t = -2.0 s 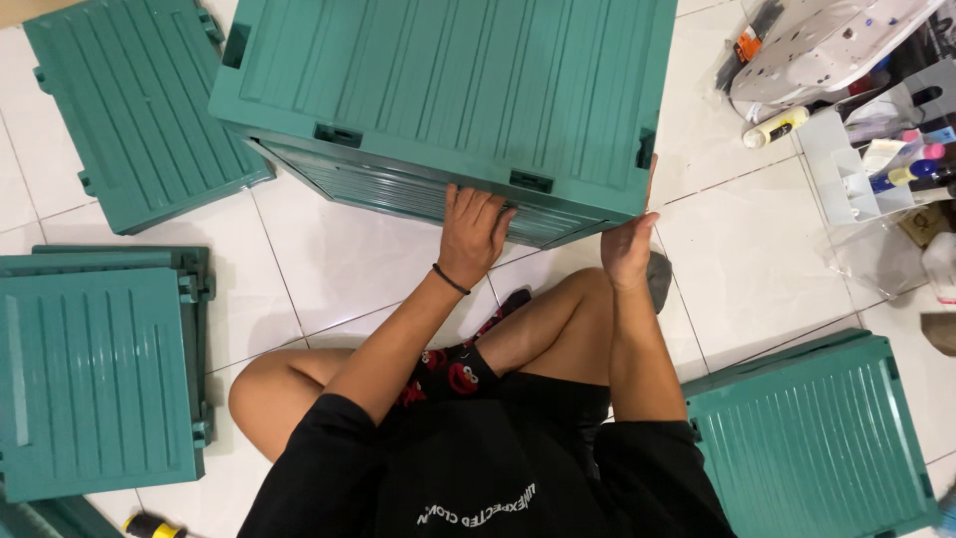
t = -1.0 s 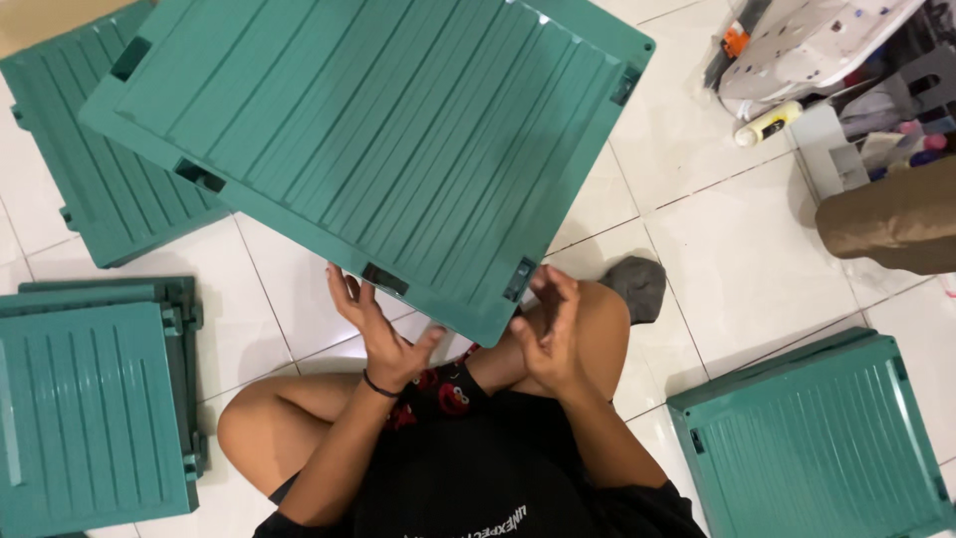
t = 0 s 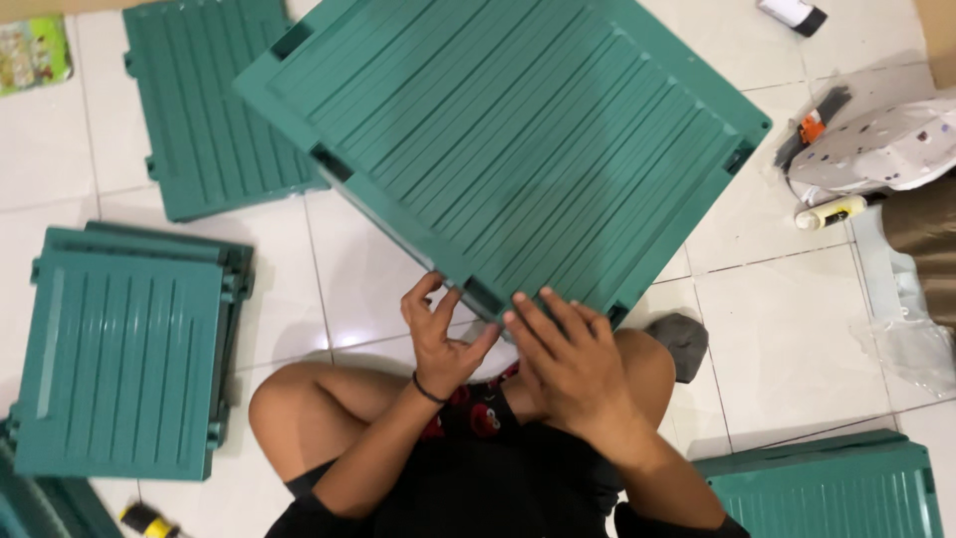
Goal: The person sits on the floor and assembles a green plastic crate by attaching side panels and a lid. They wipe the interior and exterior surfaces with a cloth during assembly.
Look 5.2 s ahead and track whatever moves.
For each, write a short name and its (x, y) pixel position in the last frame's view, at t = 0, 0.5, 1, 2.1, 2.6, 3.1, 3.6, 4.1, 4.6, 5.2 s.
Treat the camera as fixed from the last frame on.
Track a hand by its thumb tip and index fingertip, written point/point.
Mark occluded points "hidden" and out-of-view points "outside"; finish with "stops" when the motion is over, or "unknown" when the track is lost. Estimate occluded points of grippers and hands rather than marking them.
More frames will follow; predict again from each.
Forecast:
green plastic crate: (500, 134) (521, 133) (514, 136) (547, 178) (560, 165) (558, 153) (569, 152) (558, 177) (545, 176) (527, 154)
left hand: (494, 324)/(460, 286) (497, 315)/(463, 280) (421, 302)/(383, 274) (409, 278)/(328, 235) (372, 282)/(331, 209) (371, 250)/(358, 190) (377, 277)/(359, 217) (470, 370)/(415, 313) (405, 251)/(410, 226) (502, 367)/(494, 332)
right hand: (523, 350)/(509, 312) (529, 349)/(514, 313) (524, 354)/(513, 318) (499, 328)/(497, 283) (478, 289)/(461, 272) (487, 291)/(470, 271) (564, 302)/(593, 259) (583, 306)/(587, 257) (489, 366)/(485, 325) (510, 337)/(503, 298)

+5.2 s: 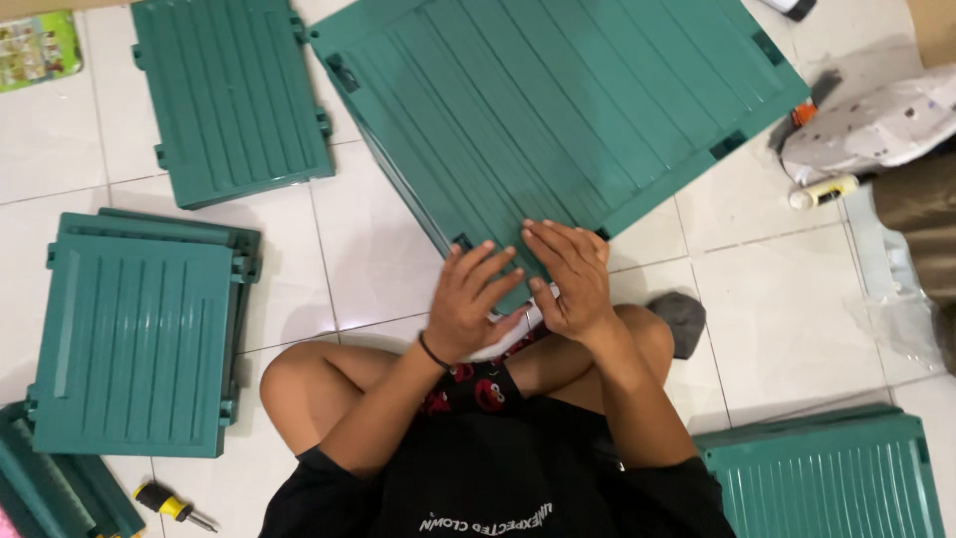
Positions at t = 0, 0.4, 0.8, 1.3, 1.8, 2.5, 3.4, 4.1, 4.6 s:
green plastic crate: (553, 105) (557, 92) (555, 79) (542, 71) (543, 51) (534, 93) (548, 95) (494, 101) (492, 69)
left hand: (528, 308)/(521, 272) (483, 283)/(479, 248) (544, 256)/(525, 161) (544, 249)/(519, 163) (521, 228)/(515, 162) (516, 270)/(493, 187) (421, 238)/(430, 168) (497, 249)/(488, 213) (520, 177)/(535, 135)
right hand: (537, 274)/(531, 236) (629, 214)/(629, 176) (533, 143)/(517, 114) (522, 157)/(508, 124) (522, 151)/(507, 117) (522, 174)/(506, 153) (522, 215)/(491, 188) (526, 211)/(512, 168) (523, 205)/(521, 158)

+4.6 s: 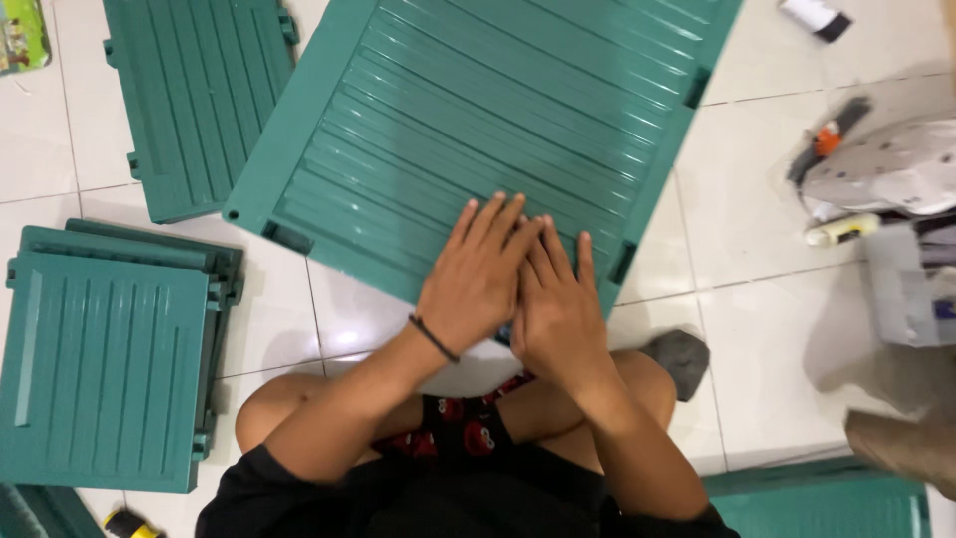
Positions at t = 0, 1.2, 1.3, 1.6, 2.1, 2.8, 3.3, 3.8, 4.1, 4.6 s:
green plastic crate: (485, 127) (528, 253) (509, 239) (510, 203) (500, 159) (515, 190) (504, 197) (462, 194) (476, 194) (487, 198)
left hand: (515, 260)/(536, 210) (396, 362)/(390, 315) (403, 353)/(392, 309) (380, 332)/(390, 304) (365, 250)/(367, 203) (378, 277)/(373, 233) (485, 359)/(479, 316) (491, 365)/(487, 310) (504, 416)/(490, 332) (479, 429)/(498, 355)
right hand: (518, 292)/(518, 235) (599, 323)/(570, 296) (555, 295)/(543, 266) (405, 287)/(400, 240) (394, 279)/(374, 220) (422, 316)/(407, 289) (629, 335)/(647, 303) (492, 421)/(494, 401) (569, 293)/(563, 285) (508, 263)/(531, 210)

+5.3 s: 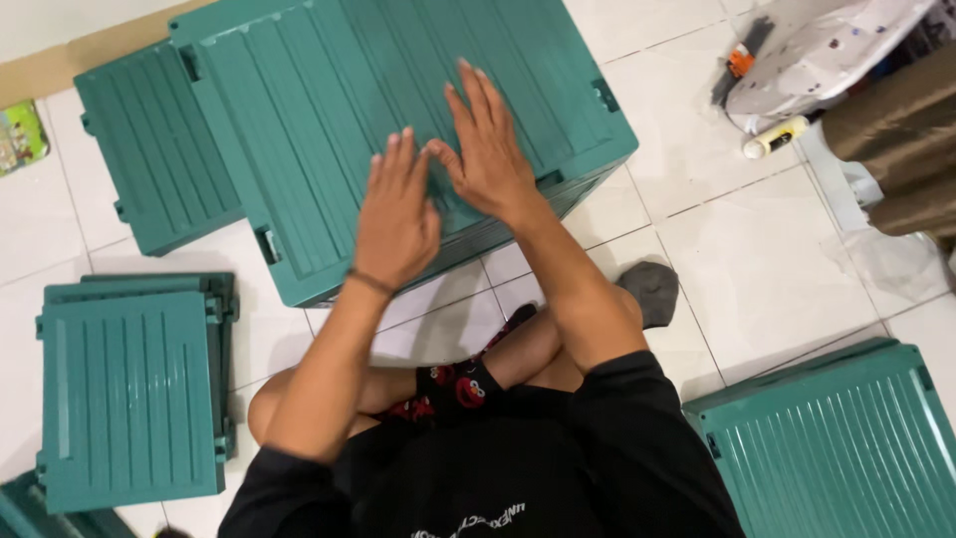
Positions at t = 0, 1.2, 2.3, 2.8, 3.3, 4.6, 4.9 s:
green plastic crate: (400, 120) (394, 121) (405, 103) (409, 112) (400, 113) (388, 101) (381, 98)
left hand: (425, 210)/(419, 149) (455, 209)/(429, 158) (430, 242)/(439, 182) (399, 240)/(399, 197) (415, 243)/(399, 199) (421, 187)/(398, 141) (418, 183)/(395, 140)
right hand: (441, 128)/(447, 76) (531, 94)/(555, 37) (514, 225)/(533, 177) (469, 197)/(444, 179) (425, 192)/(403, 166) (486, 147)/(473, 117) (486, 143)/(473, 113)

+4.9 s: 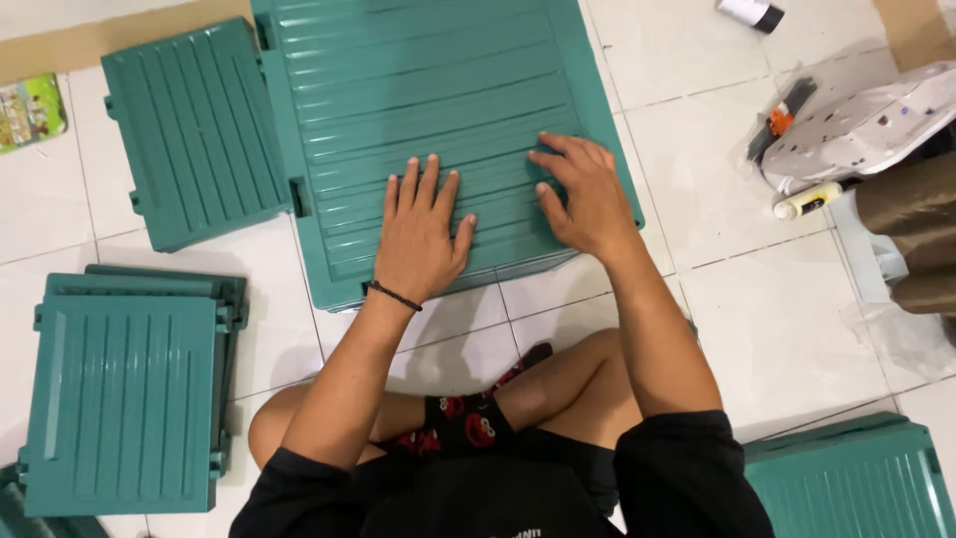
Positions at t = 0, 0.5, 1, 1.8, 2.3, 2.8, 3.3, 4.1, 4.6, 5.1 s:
green plastic crate: (445, 127) (450, 140) (481, 163) (479, 168) (465, 151) (461, 146) (461, 148) (464, 153) (464, 153) (457, 145)
dark gray cloth bundle: (692, 332) (688, 339) (685, 344) (629, 258) (597, 236) (575, 237) (583, 235) (446, 300) (465, 290) (590, 228)
left hand: (470, 217)/(453, 170) (468, 217)/(454, 175) (437, 269)/(419, 211) (454, 253)/(438, 194) (461, 257)/(457, 193) stops
right hand: (546, 185)/(537, 153) (600, 162)/(597, 148) (669, 364)/(721, 358) (627, 260)/(633, 255) (541, 252)/(548, 239) (539, 251)/(538, 247) (538, 248)/(537, 238) (457, 284)/(454, 275) (474, 282)/(464, 272) (558, 236)/(566, 223)

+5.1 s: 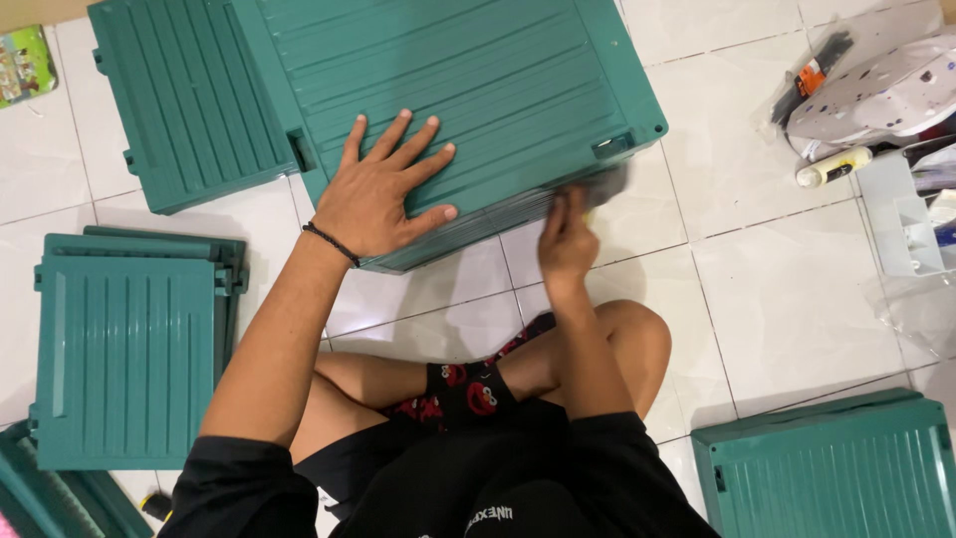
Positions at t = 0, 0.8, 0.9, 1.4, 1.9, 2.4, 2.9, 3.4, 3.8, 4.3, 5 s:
green plastic crate: (451, 97) (450, 99) (449, 98) (455, 88) (446, 83) (446, 87) (434, 86) (422, 84) stops
dark gray cloth bundle: (595, 188) (477, 252) (539, 221) (523, 207) (551, 184) (565, 176) (508, 193) (479, 223) (435, 257) (447, 248) (447, 246)
left hand: (455, 216)/(449, 151) (455, 216)/(449, 149) (453, 213)/(448, 150) (451, 200)/(454, 148) (447, 196)/(452, 150) (390, 151)/(414, 116) (404, 157)/(417, 127) (406, 167)/(416, 135) stops
right hand: (562, 200)/(570, 186) (507, 217)/(507, 214) (563, 197)/(564, 194) (500, 212)/(509, 207) (550, 181)/(551, 179) (517, 169)/(526, 169) (468, 193)/(477, 201) (438, 215)/(447, 219) (429, 222)/(438, 223) (443, 209)/(452, 217) (443, 207)/(448, 216)

